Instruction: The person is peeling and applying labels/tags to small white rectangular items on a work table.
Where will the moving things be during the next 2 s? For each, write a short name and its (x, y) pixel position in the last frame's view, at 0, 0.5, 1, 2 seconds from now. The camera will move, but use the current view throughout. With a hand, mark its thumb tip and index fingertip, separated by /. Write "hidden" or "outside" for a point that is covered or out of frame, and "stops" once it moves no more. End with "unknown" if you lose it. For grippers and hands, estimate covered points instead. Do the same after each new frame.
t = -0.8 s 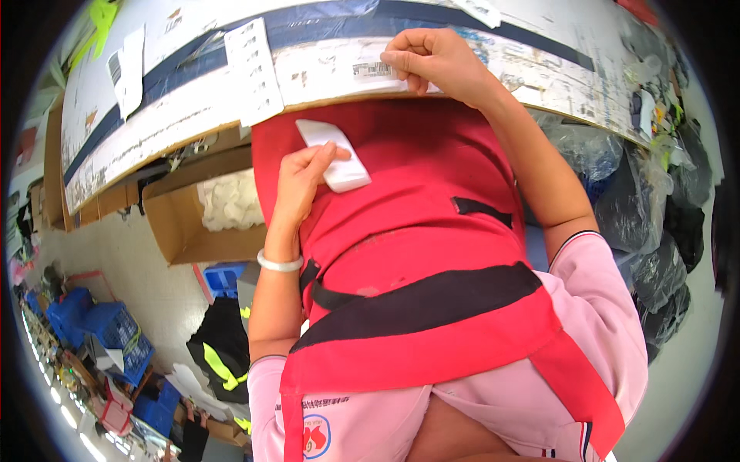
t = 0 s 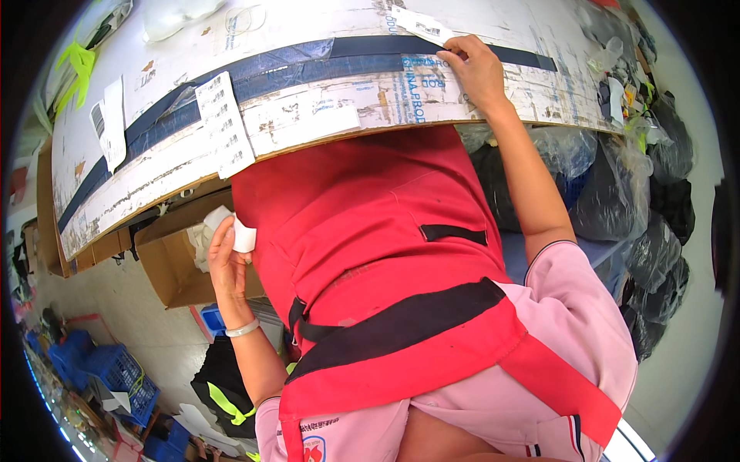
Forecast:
white label backing paper: (231, 229) (222, 243) hidden hidden
small barcode sticker: (429, 30) (423, 27) (408, 28) (408, 28)
long strip of barcode labels: (224, 125) (224, 125) (224, 125) (243, 175)
left hand: (232, 231)/(235, 217) (214, 244)/(216, 237) (212, 216)/(207, 210) (254, 196)/(266, 184)
right hand: (442, 54)/(449, 47) (442, 37)/(444, 34) (256, 162)/(231, 136) (300, 223)/(311, 226)

